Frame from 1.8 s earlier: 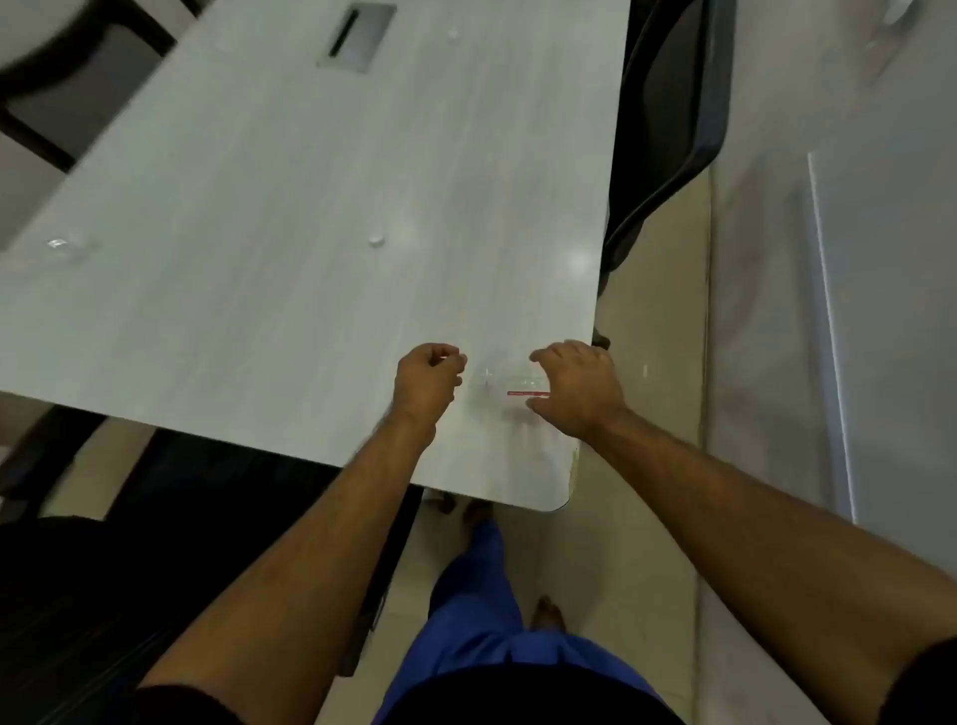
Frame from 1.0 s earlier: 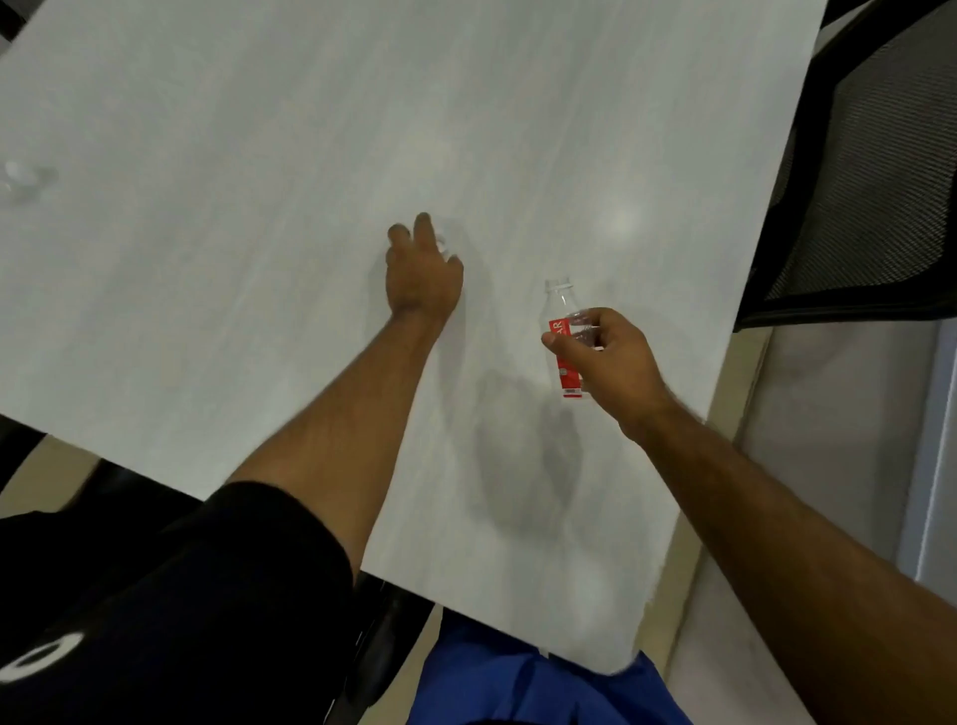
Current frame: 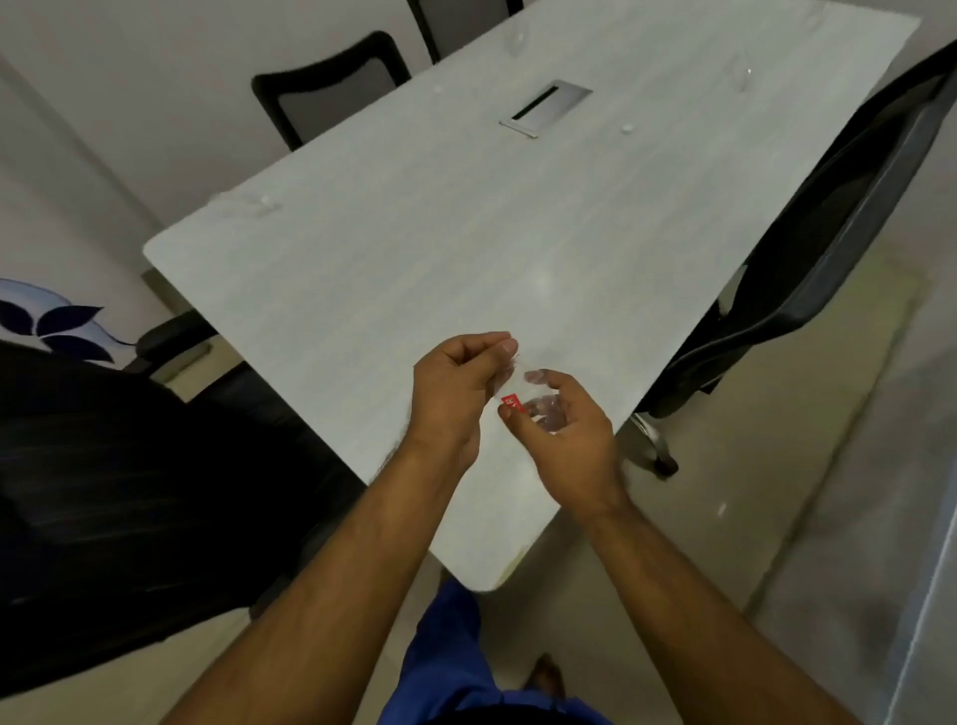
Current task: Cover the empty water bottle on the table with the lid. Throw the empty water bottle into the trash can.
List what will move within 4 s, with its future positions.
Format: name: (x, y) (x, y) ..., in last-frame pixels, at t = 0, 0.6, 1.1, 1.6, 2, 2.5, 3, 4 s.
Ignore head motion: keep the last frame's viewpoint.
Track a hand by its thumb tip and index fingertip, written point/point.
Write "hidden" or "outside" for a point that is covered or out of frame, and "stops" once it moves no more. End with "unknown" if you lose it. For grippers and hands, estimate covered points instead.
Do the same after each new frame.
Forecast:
clear plastic bottle with red label: (534, 401) (143, 670) outside outside outside outside (18, 225) (54, 231)
small white bottle cap: hidden (60, 625) outside outside outside outside (38, 199) (70, 234)
clear plastic bottle with red label: (242, 203) (242, 203) (242, 203) (242, 203) (242, 203) (242, 203) (242, 203) (124, 235)
left hand: (510, 350)/(509, 340) (24, 642)/(41, 602) outside outside outside outside (44, 180)/(40, 185) (111, 223)/(119, 238)
right hand: (503, 403)/(528, 376) (85, 709)/(106, 630) outside outside outside outside (23, 208)/(28, 215) (53, 232)/(65, 230)

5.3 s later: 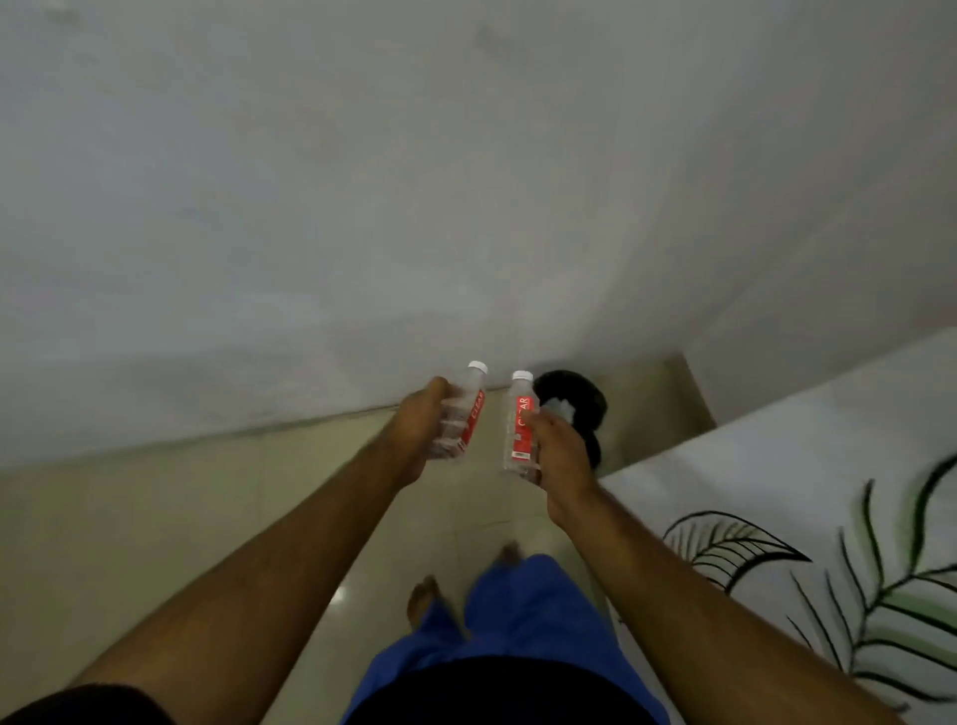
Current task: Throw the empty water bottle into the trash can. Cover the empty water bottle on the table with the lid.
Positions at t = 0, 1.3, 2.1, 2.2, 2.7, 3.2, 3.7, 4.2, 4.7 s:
left hand: (456, 387)/(469, 402) (561, 396)/(562, 394) (634, 617)/(645, 616) outside unknown
right hand: (524, 419)/(519, 420) (569, 416)/(574, 417) (610, 698)/(609, 692) outside unknown

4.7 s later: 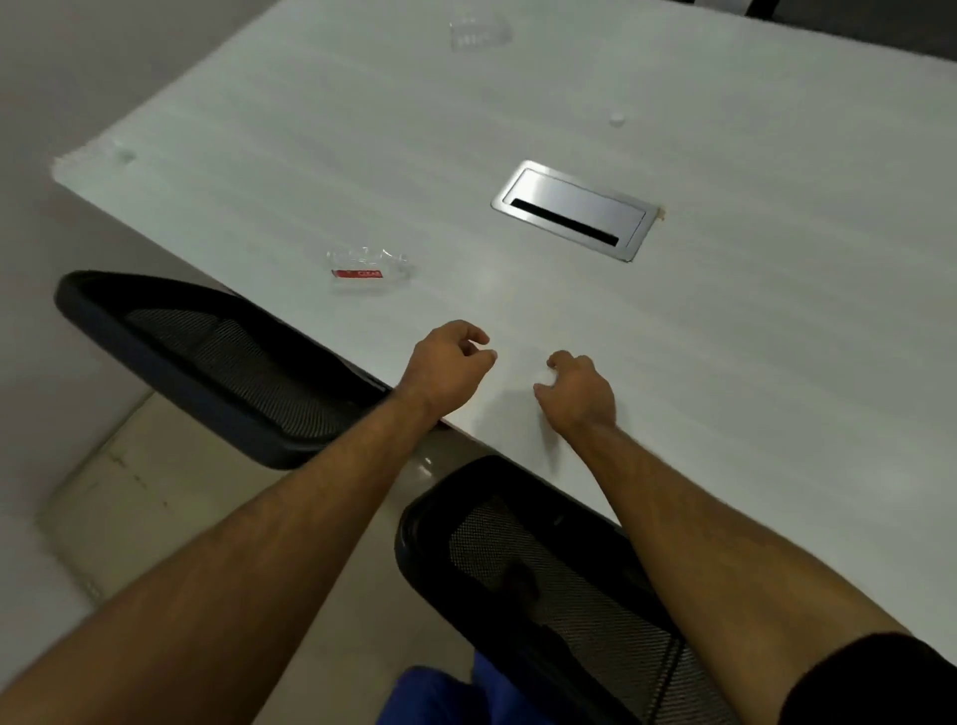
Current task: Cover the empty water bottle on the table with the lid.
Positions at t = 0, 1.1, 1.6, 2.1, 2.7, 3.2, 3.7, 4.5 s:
clear plastic bottle with red label: (368, 268) (319, 236) (189, 271) (102, 297) outside outside outside (25, 126)
small white bottle cap: (552, 369) (361, 242) (252, 265) (172, 279) outside outside outside (44, 111)
left hand: (491, 348)/(483, 338) (317, 251)/(335, 225) (194, 278)/(238, 249) (116, 303)/(151, 256) outside outside outside (28, 119)/(38, 113)
right hand: (538, 382)/(552, 362) (352, 251)/(363, 233) (249, 276)/(254, 255) (159, 255)/(196, 302) outside outside outside/(10, 173) (59, 138)/(89, 169)

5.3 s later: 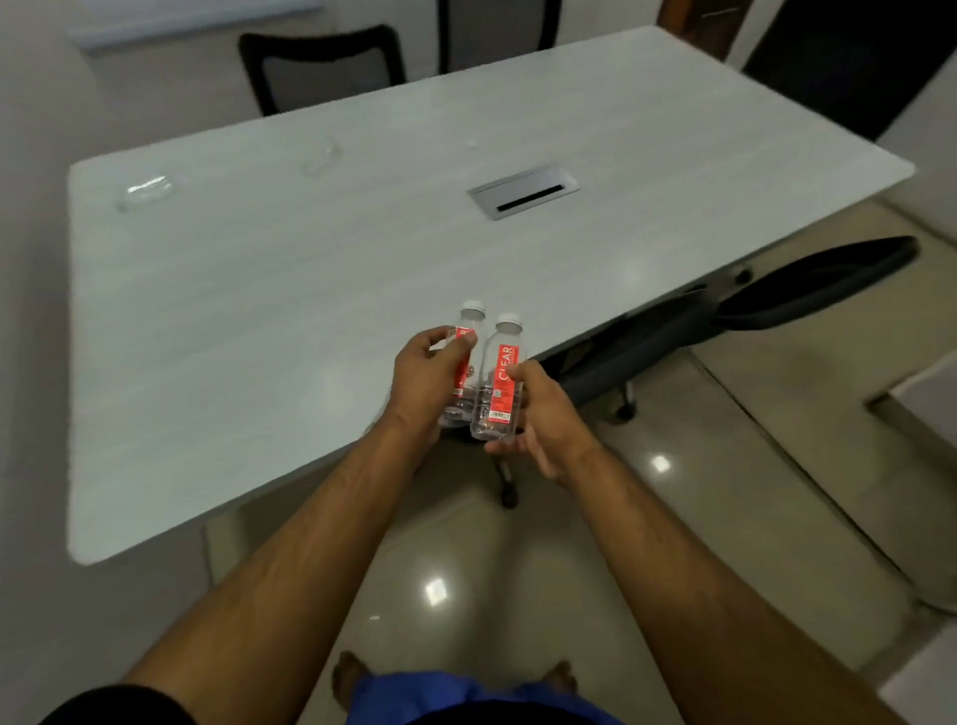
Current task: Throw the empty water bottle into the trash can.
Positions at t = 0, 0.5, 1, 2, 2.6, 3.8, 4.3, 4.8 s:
clear plastic bottle with red label: (462, 366) (832, 268) outside outside outside outside hidden hidden
small white bottle cap: (473, 308) (871, 214) outside outside outside outside hidden hidden
clear plastic bottle with red label: (499, 380) (891, 294) outside outside outside outside hidden hidden
left hand: (471, 339)/(463, 334) (871, 231)/(827, 229) outside outside outside outside outside outside
right hand: (508, 370)/(487, 378) (917, 279)/(878, 286) outside outside outside outside outside outside

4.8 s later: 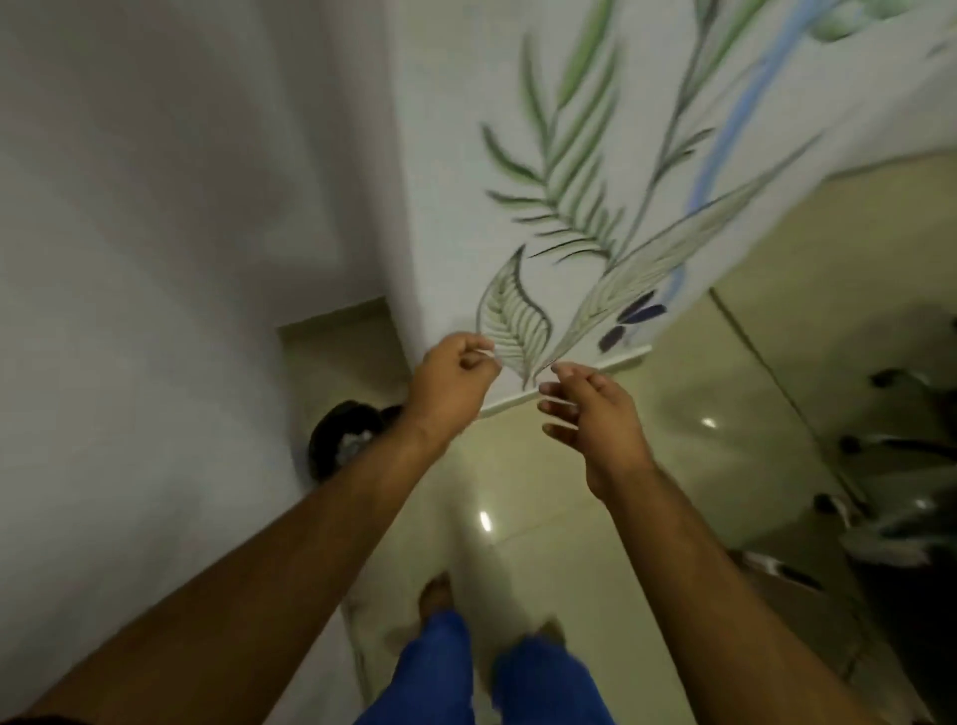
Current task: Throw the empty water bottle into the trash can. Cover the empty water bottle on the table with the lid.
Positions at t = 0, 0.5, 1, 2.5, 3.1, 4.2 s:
left hand: (498, 360)/(496, 348) outside unknown
right hand: (561, 369)/(552, 371) outside unknown

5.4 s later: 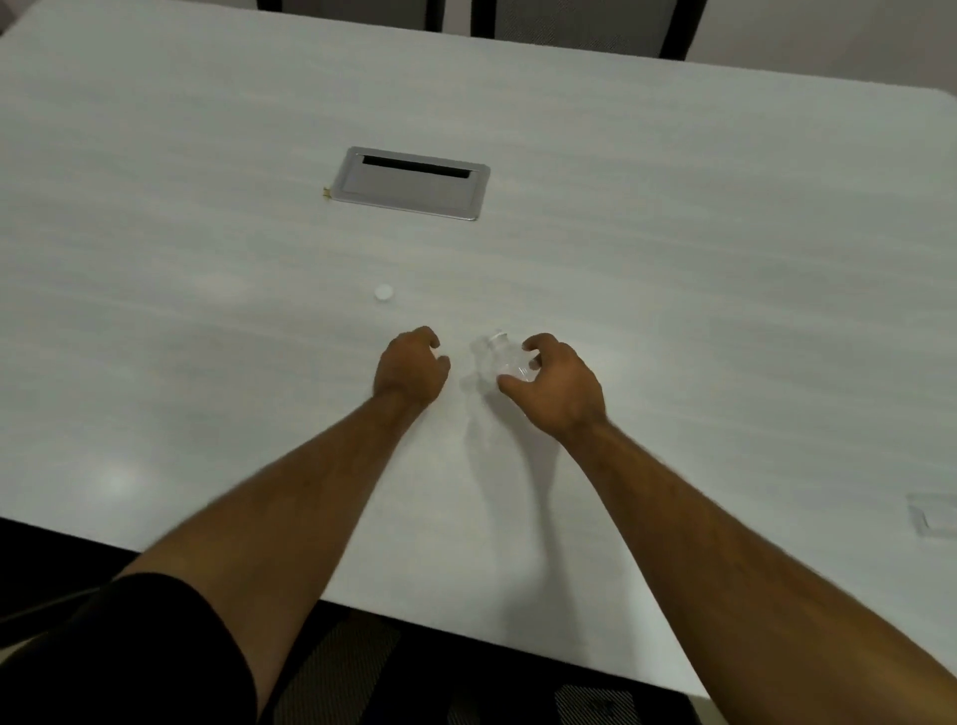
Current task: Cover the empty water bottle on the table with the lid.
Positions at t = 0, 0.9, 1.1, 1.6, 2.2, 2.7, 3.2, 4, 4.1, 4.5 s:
clear plastic bottle with red label: (519, 363) (447, 365) (472, 390) (727, 531) (820, 543) (908, 632) outside outside outside (953, 599)
small white bottle cap: (383, 293) (420, 319) (447, 334) (705, 461) (795, 457) (931, 515) outside outside outside outside
clear plastic bottle with red label: (933, 514) (933, 514) (933, 514) (933, 514) (933, 514) (933, 514) (933, 514) outside outside (805, 514)
left hand: (442, 360)/(431, 348) (420, 321)/(415, 315) (443, 343)/(451, 329) (717, 460)/(703, 451) (787, 459)/(790, 448) (908, 516)/(924, 504) outside outside outside (915, 550)/(891, 549)
right hand: (501, 374)/(525, 346) (423, 355)/(460, 336) (451, 395)/(482, 365) (712, 544)/(754, 481) (807, 546)/(839, 492) (936, 604)/(919, 557) outside outside outside outside/(938, 585)

